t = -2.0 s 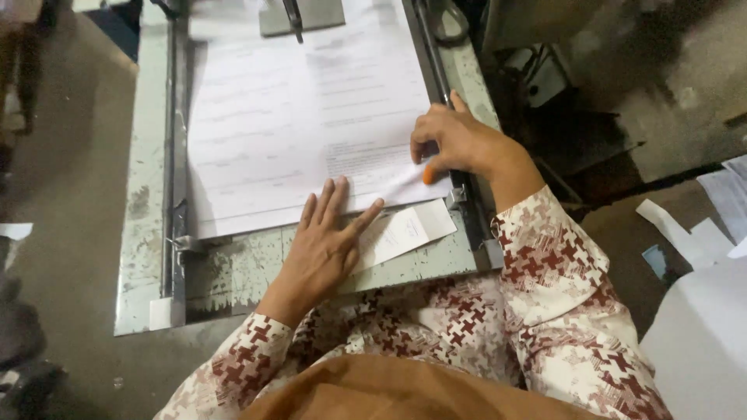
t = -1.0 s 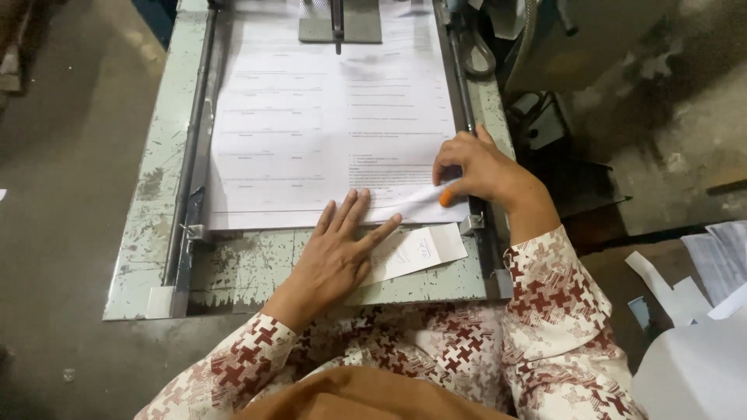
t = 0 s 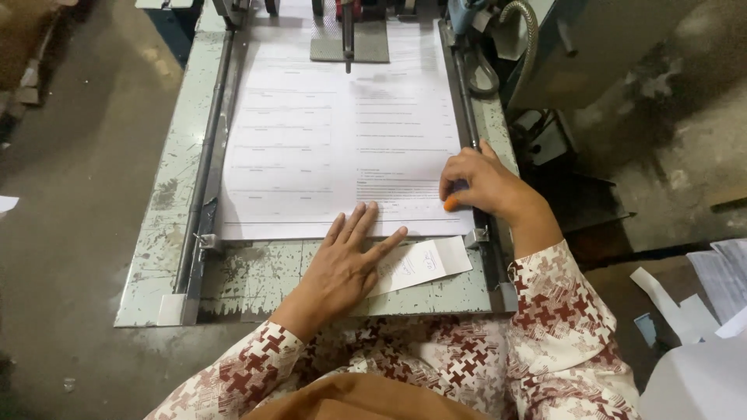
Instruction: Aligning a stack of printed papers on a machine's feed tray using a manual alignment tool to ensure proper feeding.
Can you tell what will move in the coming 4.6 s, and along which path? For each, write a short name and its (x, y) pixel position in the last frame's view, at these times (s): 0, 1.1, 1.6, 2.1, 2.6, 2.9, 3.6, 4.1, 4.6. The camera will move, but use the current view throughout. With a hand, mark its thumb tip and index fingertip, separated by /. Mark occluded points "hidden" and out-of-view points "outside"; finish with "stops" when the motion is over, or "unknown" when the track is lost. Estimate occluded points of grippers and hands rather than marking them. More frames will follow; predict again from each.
white printed paper sheets: (348, 138) (343, 137) (347, 132) (347, 136) (343, 135) (345, 131) (342, 116) (339, 111) (333, 111)
left hand: (374, 264)/(406, 231) (373, 263)/(405, 230) (373, 264)/(406, 229) (374, 263)/(407, 231) (374, 264)/(406, 231) (374, 264)/(407, 230) (376, 267)/(402, 232) (386, 266)/(404, 231) (388, 273)/(402, 228)
right hand: (441, 216)/(444, 195) (439, 209)/(445, 195) (445, 223)/(445, 194) (441, 216)/(447, 196) (445, 209)/(447, 195) (451, 233)/(441, 189) (450, 221)/(441, 189) (446, 211)/(444, 197) (417, 160)/(399, 166)

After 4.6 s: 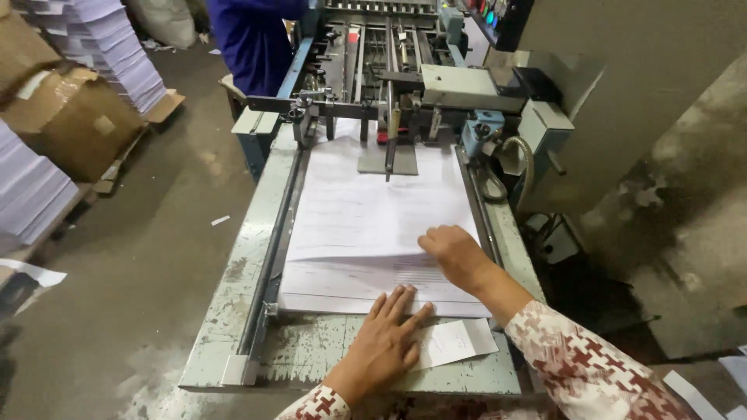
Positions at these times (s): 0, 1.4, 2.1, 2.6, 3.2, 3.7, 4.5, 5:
white printed paper sheets: (379, 210) (384, 223) stops
right hand: (445, 250)/(430, 254) (482, 285)/(480, 281) (482, 287)/(480, 281) (485, 289)/(480, 281) (482, 289)/(481, 280) (484, 302)/(478, 285) (483, 293)/(479, 282) (480, 289)/(479, 280)

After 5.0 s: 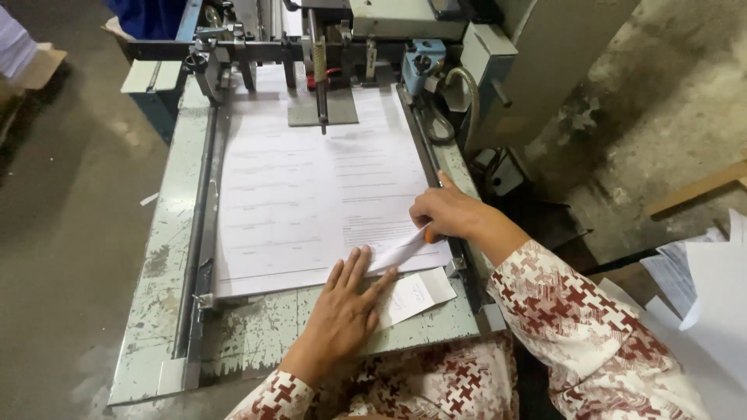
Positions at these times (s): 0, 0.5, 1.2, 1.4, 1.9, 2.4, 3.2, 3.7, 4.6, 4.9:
right hand: (431, 238)/(429, 229) (431, 237)/(431, 230) (435, 254)/(429, 234) (434, 255)/(426, 233) (435, 256)/(426, 236) (437, 259)/(428, 236) (432, 241)/(430, 233) (432, 236)/(430, 231) (434, 251)/(429, 234) (412, 272)/(411, 259)

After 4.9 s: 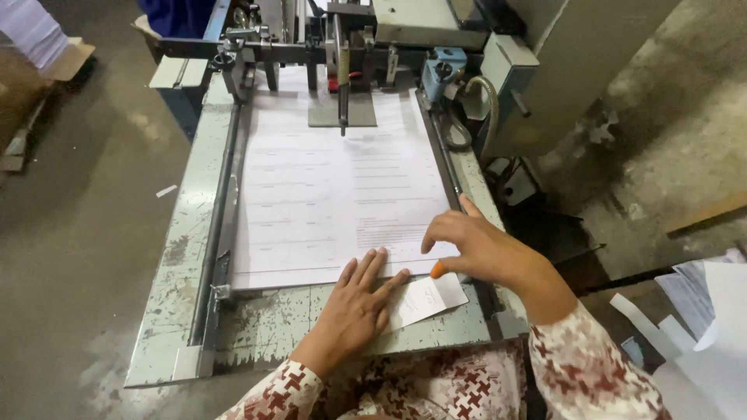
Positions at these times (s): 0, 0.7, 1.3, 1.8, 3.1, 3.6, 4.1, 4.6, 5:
left hand: (394, 306)/(409, 270) (388, 308)/(405, 272) (385, 309)/(402, 274) (385, 310)/(402, 274) (389, 309)/(392, 275) (382, 313)/(387, 274) (381, 316)/(397, 279) (384, 313)/(397, 284) (389, 316)/(406, 280)
right hand: (429, 278)/(428, 265) (378, 372)/(377, 361) (372, 372)/(375, 366) (375, 370)/(377, 367) (311, 338)/(294, 314) (300, 335)/(301, 267) (390, 309)/(389, 289) (352, 386)/(367, 332) (408, 309)/(400, 305)

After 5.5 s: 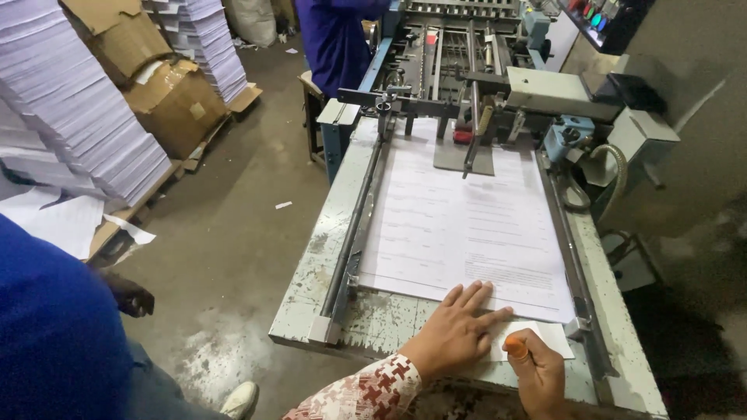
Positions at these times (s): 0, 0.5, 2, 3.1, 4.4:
left hand: (499, 335)/(517, 308) (500, 334)/(518, 310) (485, 341)/(501, 312) (488, 326)/(512, 306) (468, 325)/(497, 303)
right hand: (513, 340)/(505, 355) (510, 342)/(503, 354) (500, 345)/(496, 351) (505, 339)/(501, 325) (637, 369)/(605, 310)

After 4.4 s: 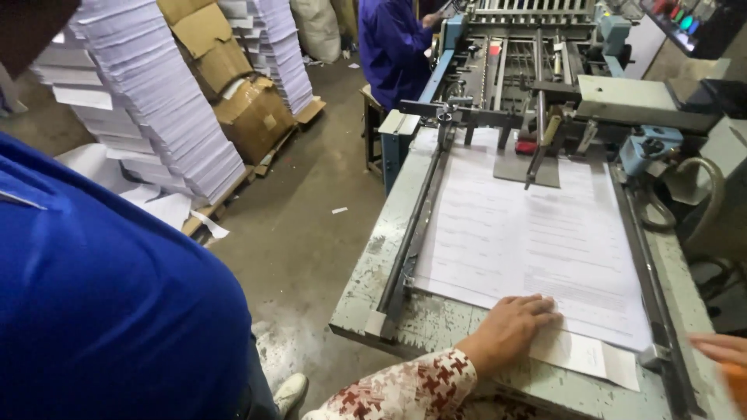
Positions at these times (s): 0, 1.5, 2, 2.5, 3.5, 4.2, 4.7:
left hand: (529, 333)/(562, 314) (529, 321)/(564, 307) (538, 332)/(564, 307) (530, 327)/(567, 309) (544, 309)/(562, 282) (538, 310)/(559, 293) (542, 313)/(557, 299)

